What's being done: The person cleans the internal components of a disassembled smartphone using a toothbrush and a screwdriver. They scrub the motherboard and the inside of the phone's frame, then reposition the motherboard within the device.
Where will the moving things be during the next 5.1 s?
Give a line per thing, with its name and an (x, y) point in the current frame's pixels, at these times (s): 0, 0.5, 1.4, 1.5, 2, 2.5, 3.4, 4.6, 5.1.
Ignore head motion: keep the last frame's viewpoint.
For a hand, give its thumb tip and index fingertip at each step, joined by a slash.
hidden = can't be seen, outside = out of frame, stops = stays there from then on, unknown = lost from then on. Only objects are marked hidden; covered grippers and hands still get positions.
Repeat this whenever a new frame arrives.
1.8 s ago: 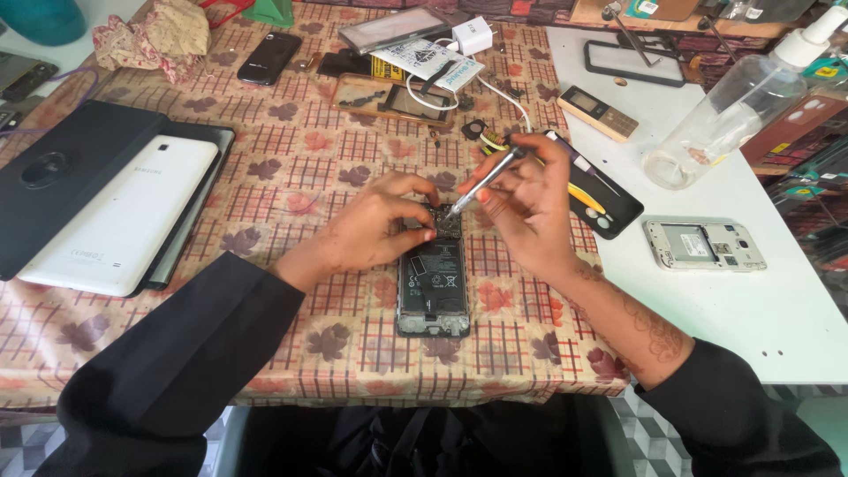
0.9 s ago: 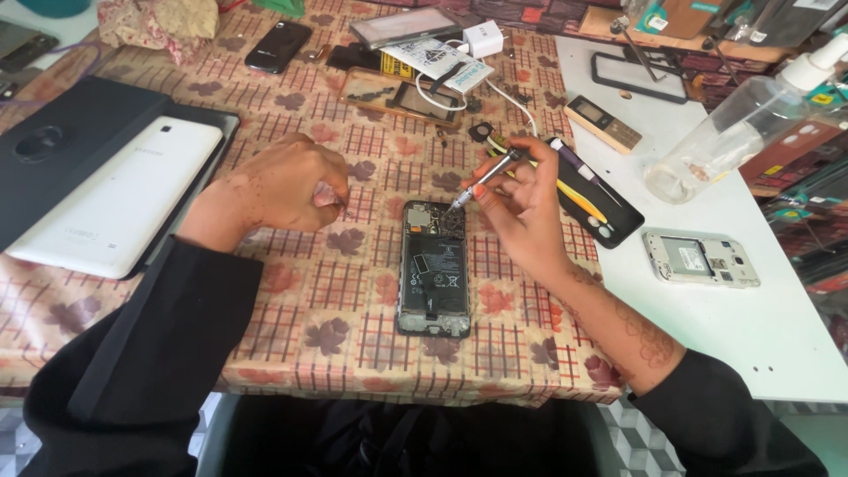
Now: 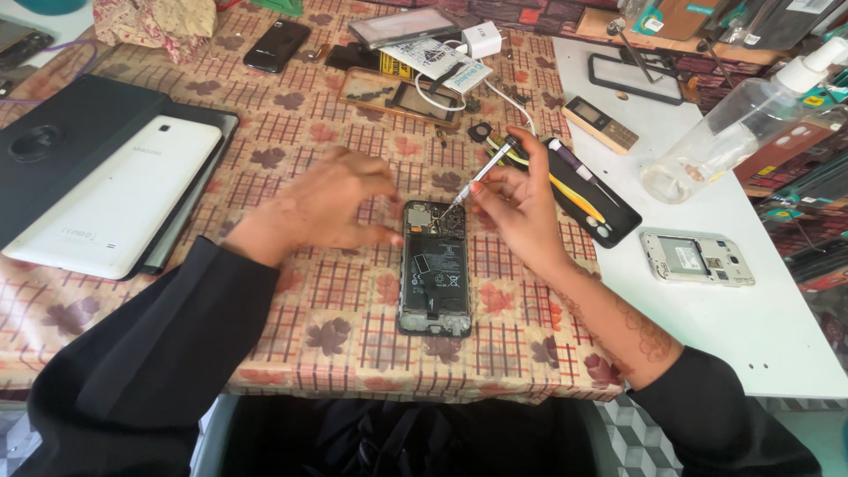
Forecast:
silver precision screwdriver: (478, 176) (477, 184) (492, 199) (490, 200) (499, 213) stops
opened smartphone frame with black battery: (435, 269) (435, 269) (435, 269) (435, 269) (434, 265) (427, 185) (425, 171) stops
small phone motherboard: (435, 219) (432, 211) (431, 191) (430, 192) (422, 177) (418, 163) (402, 183) (414, 230) (428, 230)
yellow toothbrush: (562, 186) (562, 186) (562, 186) (562, 186) (562, 186) (562, 186) (562, 186) (490, 214) (495, 214)
left hand: (392, 248)/(388, 203) (415, 272)/(419, 197) (401, 196)/(399, 193) (400, 197)/(397, 193) (396, 186)/(393, 179) (394, 172)/(397, 155) (381, 178)/(387, 162) (400, 243)/(420, 211) (411, 241)/(436, 216)
right hand: (475, 189)/(511, 133) (483, 187)/(506, 150) (487, 205)/(494, 159) (483, 207)/(496, 169) (453, 337)/(489, 283) (448, 237)/(481, 243) (485, 184)/(488, 185) (491, 225)/(489, 207) (501, 222)/(494, 206)

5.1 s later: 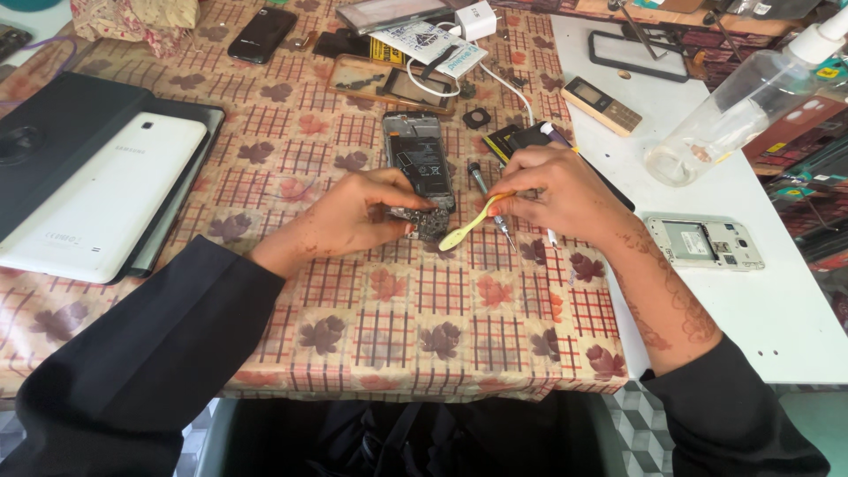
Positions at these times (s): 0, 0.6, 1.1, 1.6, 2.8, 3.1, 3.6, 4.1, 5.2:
yellow toothbrush: (486, 205) (483, 204) (490, 203) (463, 209) (453, 227) (452, 224) (454, 221) (453, 223) (455, 229)
left hand: (406, 234)/(431, 208) (404, 227)/(415, 203) (407, 225)/(414, 205) (407, 224)/(410, 210) (410, 225)/(403, 220) (410, 225)/(403, 219) (409, 223)/(405, 217) stops
right hand: (497, 212)/(490, 196) (486, 213)/(485, 196) (497, 206)/(493, 189) (464, 218)/(467, 201) (452, 233)/(470, 221) (450, 234)/(468, 221) (456, 232)/(467, 214) (455, 233)/(471, 224) (455, 238)/(468, 226)

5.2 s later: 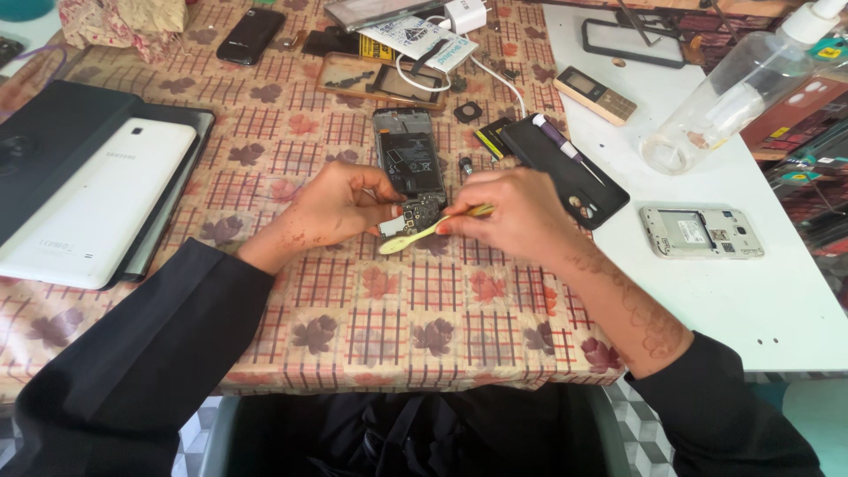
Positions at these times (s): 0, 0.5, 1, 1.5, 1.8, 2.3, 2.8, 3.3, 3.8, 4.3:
small phone motherboard: (415, 216) (413, 215) (414, 216) (414, 218) (411, 223) (408, 228) (407, 232) (406, 227) stops
yellow toothbrush: (443, 223) (443, 218) (442, 216) (442, 220) (465, 197) (456, 204) (464, 201) (460, 209) (467, 210) (439, 223)
right hand: (445, 232)/(458, 219) (445, 229)/(458, 215) (447, 224)/(460, 208) (445, 229)/(456, 214) (470, 204)/(480, 191) (459, 216)/(474, 198) (469, 211)/(478, 194) (463, 218)/(477, 203) (471, 221)/(484, 206) (443, 236)/(456, 221)

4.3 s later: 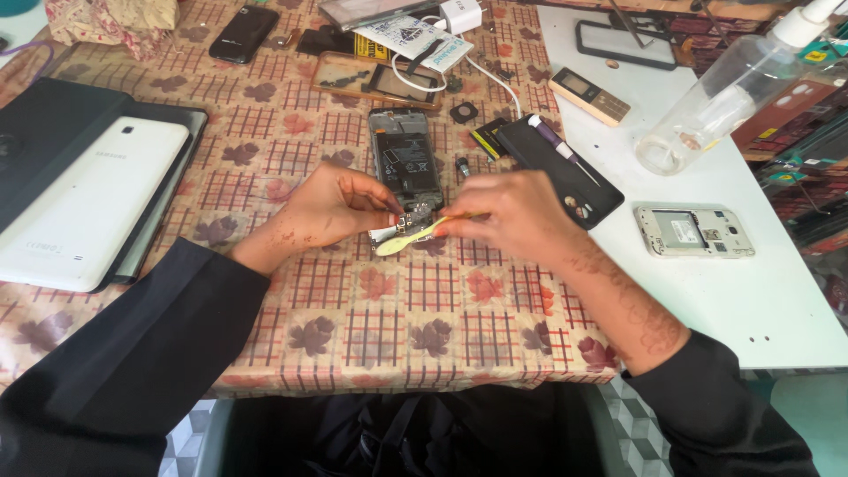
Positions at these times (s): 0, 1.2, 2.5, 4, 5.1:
yellow toothbrush: (437, 223) (449, 213) (461, 213) (476, 209) (493, 205)
left hand: (389, 222)/(398, 209) (394, 225)/(395, 210) (395, 225)/(396, 209) (392, 225)/(393, 210) (395, 240)/(404, 220)
right hand: (442, 236)/(454, 220) (455, 221)/(466, 205) (468, 220)/(475, 205) (478, 207)/(486, 200) (504, 210)/(508, 196)

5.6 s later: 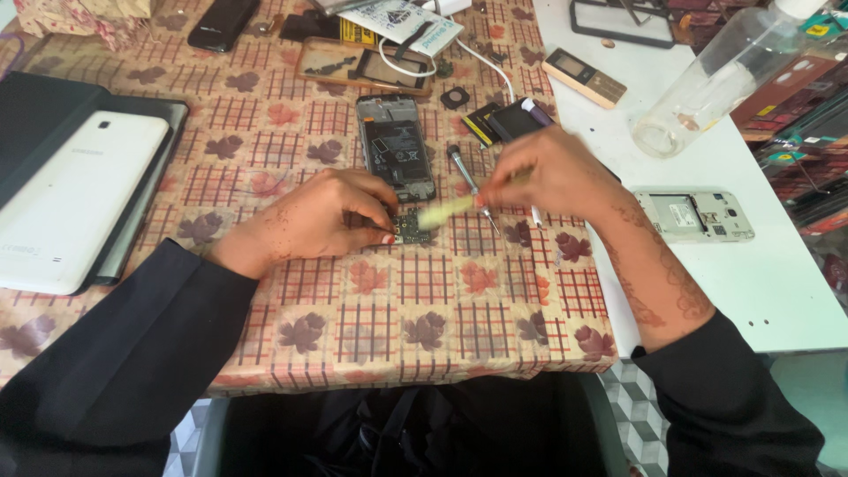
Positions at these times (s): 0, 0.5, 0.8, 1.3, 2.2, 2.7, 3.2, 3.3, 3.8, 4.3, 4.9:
small phone motherboard: (404, 225) (406, 229) (406, 231) (406, 230) (404, 233) (403, 234) (404, 235) (403, 233) (403, 235) (402, 242) (401, 245)
yellow toothbrush: (477, 196) (480, 214) (470, 195) (462, 195) (470, 209) (459, 217) (459, 202) (451, 200) (456, 201) (446, 204) (434, 201)
left hand: (384, 241)/(389, 229) (380, 240)/(389, 231) (379, 241)/(392, 230) (383, 243)/(387, 228) (377, 250)/(379, 231) (370, 251)/(380, 228) (368, 245)/(365, 231) (370, 247)/(368, 230) (368, 244)/(371, 224) (369, 246)/(374, 220) (370, 244)/(370, 207)
right hand: (484, 206)/(490, 196) (486, 218)/(487, 208) (478, 202)/(487, 188) (470, 204)/(481, 196) (479, 217)/(485, 207) (465, 223)/(472, 208) (467, 209)/(478, 197) (457, 209)/(471, 197) (463, 215)/(475, 205) (455, 214)/(467, 201) (438, 213)/(458, 198)

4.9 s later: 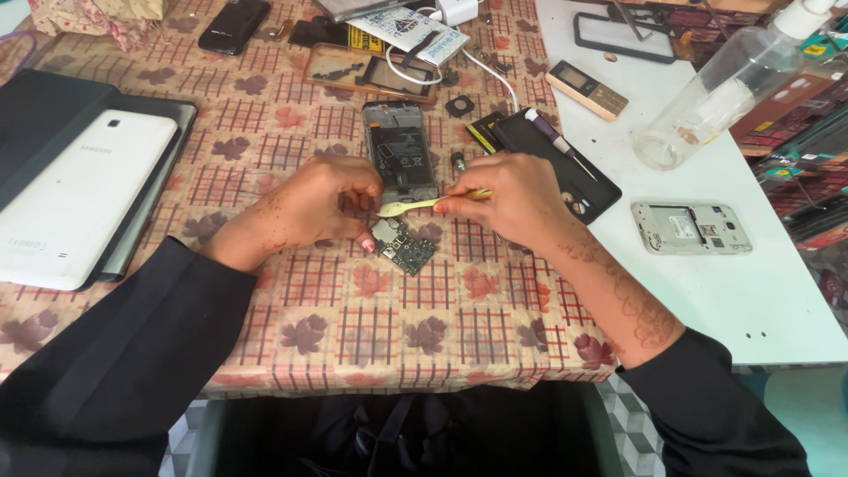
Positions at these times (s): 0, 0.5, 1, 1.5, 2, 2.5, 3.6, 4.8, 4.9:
opened smartphone frame with black battery: (400, 152) (400, 152) (400, 152) (400, 152) (400, 152) (397, 151) (412, 227) stops
small phone motherboard: (403, 245) (390, 266) (390, 267) (392, 267) (390, 268) (392, 268) (344, 160) hidden hidden
yellow toothbrush: (437, 201) (460, 217) (452, 231) (437, 213) (431, 229) (428, 174) (431, 188) (418, 247) (417, 247)
left hand: (373, 243)/(373, 206) (368, 254)/(390, 228) (366, 252)/(382, 230) (370, 255)/(381, 220) (369, 254)/(376, 234) (368, 288)/(406, 249) (334, 173)/(333, 152) (385, 239)/(381, 184) (386, 235)/(379, 179)
right hand: (441, 213)/(461, 199) (468, 224)/(474, 209) (459, 234)/(466, 217) (445, 225)/(455, 210) (440, 235)/(443, 220) (457, 202)/(430, 155) (439, 202)/(428, 186) (427, 298)/(420, 189) (427, 298)/(419, 188)

